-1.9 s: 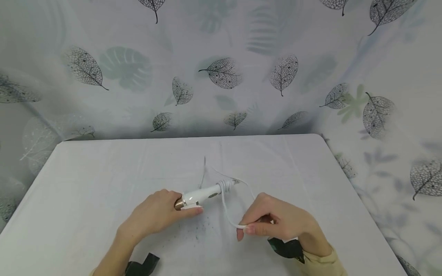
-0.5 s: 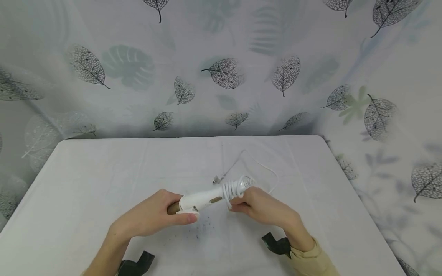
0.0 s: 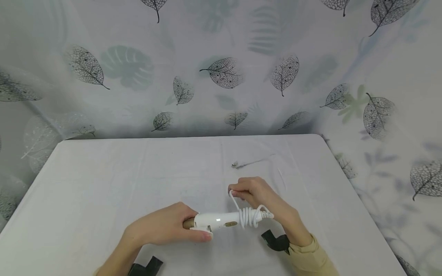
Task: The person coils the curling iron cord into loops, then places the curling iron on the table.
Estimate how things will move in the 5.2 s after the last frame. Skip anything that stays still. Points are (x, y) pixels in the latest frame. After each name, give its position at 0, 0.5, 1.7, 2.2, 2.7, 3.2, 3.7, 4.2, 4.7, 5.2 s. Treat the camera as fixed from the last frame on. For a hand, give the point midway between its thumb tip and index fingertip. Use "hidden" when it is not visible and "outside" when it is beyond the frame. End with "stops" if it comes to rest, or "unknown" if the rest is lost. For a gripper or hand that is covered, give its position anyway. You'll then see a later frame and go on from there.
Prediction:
white curling iron with cord: (215, 221) (220, 226) (214, 216) (213, 211) (200, 187) (193, 176) (177, 165) (177, 164) (191, 175) (208, 205)
left hand: (203, 238) (209, 244) (204, 231) (204, 226) (195, 206) (192, 195) (176, 185) (178, 184) (192, 194) (201, 224)
right hand: (233, 195) (228, 200) (241, 185) (235, 192) (229, 195) (227, 192) (234, 182) (236, 180) (240, 181) (246, 177)

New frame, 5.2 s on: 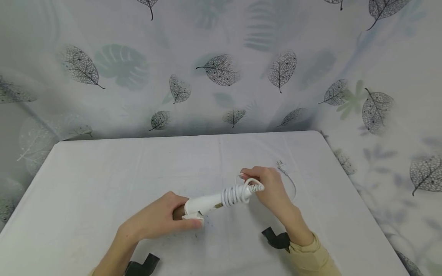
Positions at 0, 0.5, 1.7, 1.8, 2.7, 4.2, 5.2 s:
white curling iron with cord: (205, 205) (213, 222) (208, 204) (203, 195) (190, 177) (170, 161) (186, 170)
left hand: (199, 223) (198, 241) (199, 220) (196, 213) (187, 196) (171, 182) (185, 191)
right hand: (244, 176) (241, 177) (224, 197) (226, 196) (230, 184) (243, 172) (243, 176)

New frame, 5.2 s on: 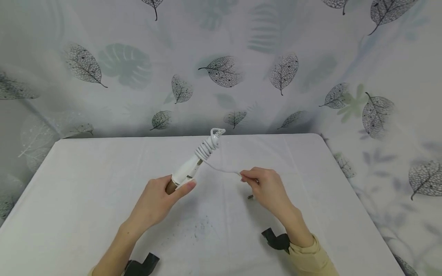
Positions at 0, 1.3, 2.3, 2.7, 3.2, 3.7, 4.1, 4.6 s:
white curling iron with cord: (187, 170) (215, 215) (218, 223) (217, 221) (211, 211) (204, 199) (196, 185) (190, 176)
left hand: (186, 190) (203, 234) (203, 239) (203, 236) (203, 228) (198, 217) (193, 205) (188, 196)
right hand: (244, 177) (240, 178) (237, 183) (234, 185) (234, 187) (235, 187) (231, 189) (231, 187)

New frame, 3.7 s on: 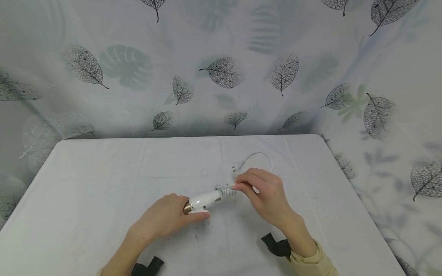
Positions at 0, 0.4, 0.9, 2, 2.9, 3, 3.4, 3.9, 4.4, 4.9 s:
white curling iron with cord: (205, 199) (197, 185) (191, 177) (184, 169) (193, 175) (195, 177) (203, 190) (210, 205) (214, 217) (218, 223)
left hand: (198, 218) (193, 205) (188, 197) (183, 189) (196, 196) (198, 196) (203, 208) (204, 224) (202, 238) (204, 241)
right hand: (235, 187) (232, 190) (232, 188) (229, 191) (229, 195) (229, 194) (234, 187) (238, 181) stops

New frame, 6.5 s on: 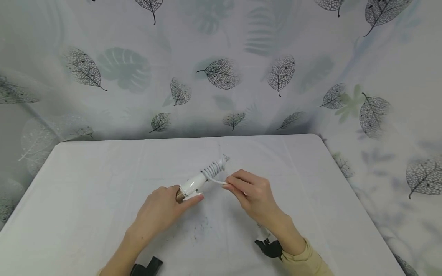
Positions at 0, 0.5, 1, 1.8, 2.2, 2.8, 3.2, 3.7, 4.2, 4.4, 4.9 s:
white curling iron with cord: (194, 183) (190, 176) (189, 175) (190, 175) (183, 171) (190, 177) (203, 198) (209, 214) (212, 222) (214, 225) (216, 224)
left hand: (192, 203) (190, 196) (190, 195) (190, 196) (182, 190) (192, 196) (199, 216) (199, 234) (199, 241) (200, 243) (203, 241)
right hand: (225, 186) (225, 186) (224, 190) (232, 183) (228, 190) (237, 185) (245, 185) (236, 190) (235, 191) (232, 192) (227, 195)

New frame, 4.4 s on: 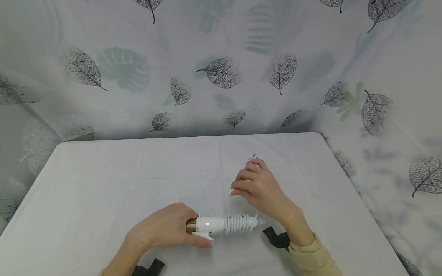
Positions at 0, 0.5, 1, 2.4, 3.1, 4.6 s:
white curling iron with cord: (215, 225) (217, 224) (213, 215) (191, 177) (199, 184) (224, 234)
left hand: (201, 242) (204, 241) (203, 230) (189, 197) (197, 204) (210, 248)
right hand: (233, 191) (228, 195) (225, 199) (226, 189) (226, 196) (231, 213)

